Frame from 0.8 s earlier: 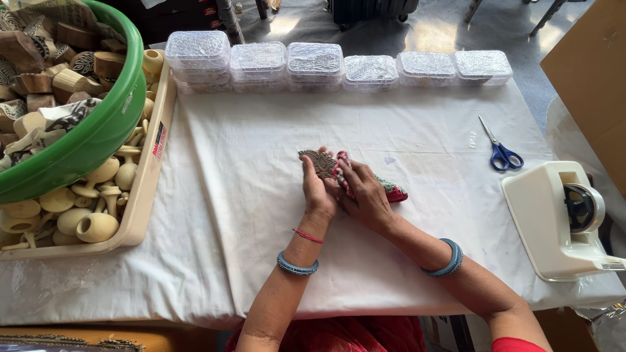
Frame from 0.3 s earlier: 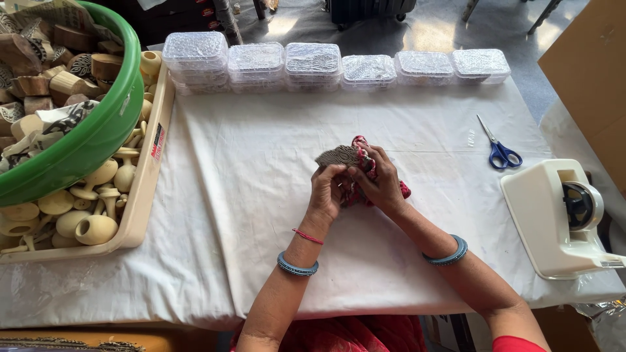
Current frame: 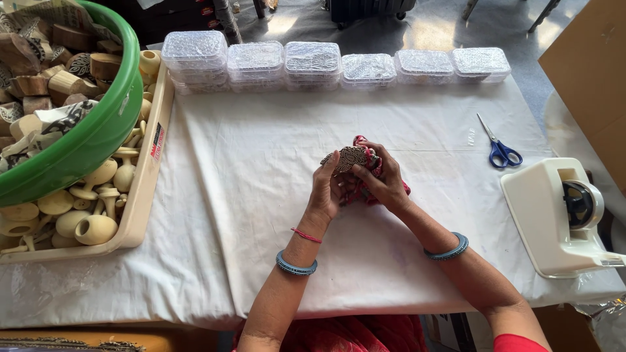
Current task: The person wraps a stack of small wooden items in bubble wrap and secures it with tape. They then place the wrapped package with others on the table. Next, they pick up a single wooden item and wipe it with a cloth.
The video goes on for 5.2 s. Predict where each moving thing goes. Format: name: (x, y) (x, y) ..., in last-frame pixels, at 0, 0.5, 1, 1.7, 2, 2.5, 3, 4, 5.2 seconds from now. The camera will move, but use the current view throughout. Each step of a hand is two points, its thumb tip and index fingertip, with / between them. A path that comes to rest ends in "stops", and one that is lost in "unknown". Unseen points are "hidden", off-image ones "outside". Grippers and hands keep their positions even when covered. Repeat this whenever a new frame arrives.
carved wooden printing block: (346, 158) (361, 157) (331, 147) (345, 160) (338, 161) (322, 159) (341, 176) (343, 169) (339, 160)
red patterned cloth: (366, 178) (375, 170) (383, 183) (359, 182) (359, 181) (377, 180) (357, 193) (356, 186) (384, 188)
left hand: (336, 154)/(350, 157) (358, 165)/(366, 171) (328, 152)/(345, 153) (342, 169)/(341, 151) (339, 170)/(336, 150) (306, 149)/(329, 140) (332, 155)/(354, 154) (329, 155)/(344, 147) (311, 152)/(341, 157)
right hand: (355, 166)/(359, 142) (373, 153)/(374, 137) (343, 181)/(344, 153) (356, 159)/(360, 152) (348, 167)/(351, 155) (335, 196)/(321, 180) (355, 177)/(346, 165) (359, 166)/(355, 153) (337, 194)/(331, 174)

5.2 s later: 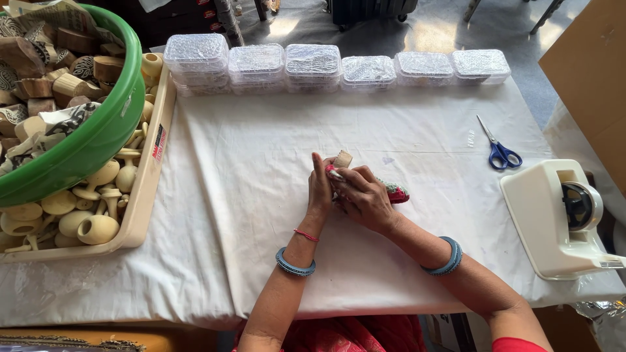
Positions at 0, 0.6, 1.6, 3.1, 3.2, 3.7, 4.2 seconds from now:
carved wooden printing block: (340, 163) (340, 179) (335, 169) (342, 166) (340, 166) (337, 162) (342, 166)
red patterned cloth: (385, 191) (358, 189) (355, 196) (357, 193) (356, 192) stops
left hand: (312, 155)/(342, 160) (329, 160)/(350, 156) (319, 158)/(342, 162) (331, 157)/(349, 154) (328, 156)/(347, 153) (324, 156)/(340, 152) (332, 158)/(350, 157)
right hand: (338, 197)/(332, 177) (357, 173)/(353, 157) (358, 180)/(353, 170) (359, 168)/(354, 148) (358, 173)/(351, 150) (364, 172)/(354, 160) (364, 170)/(355, 153)

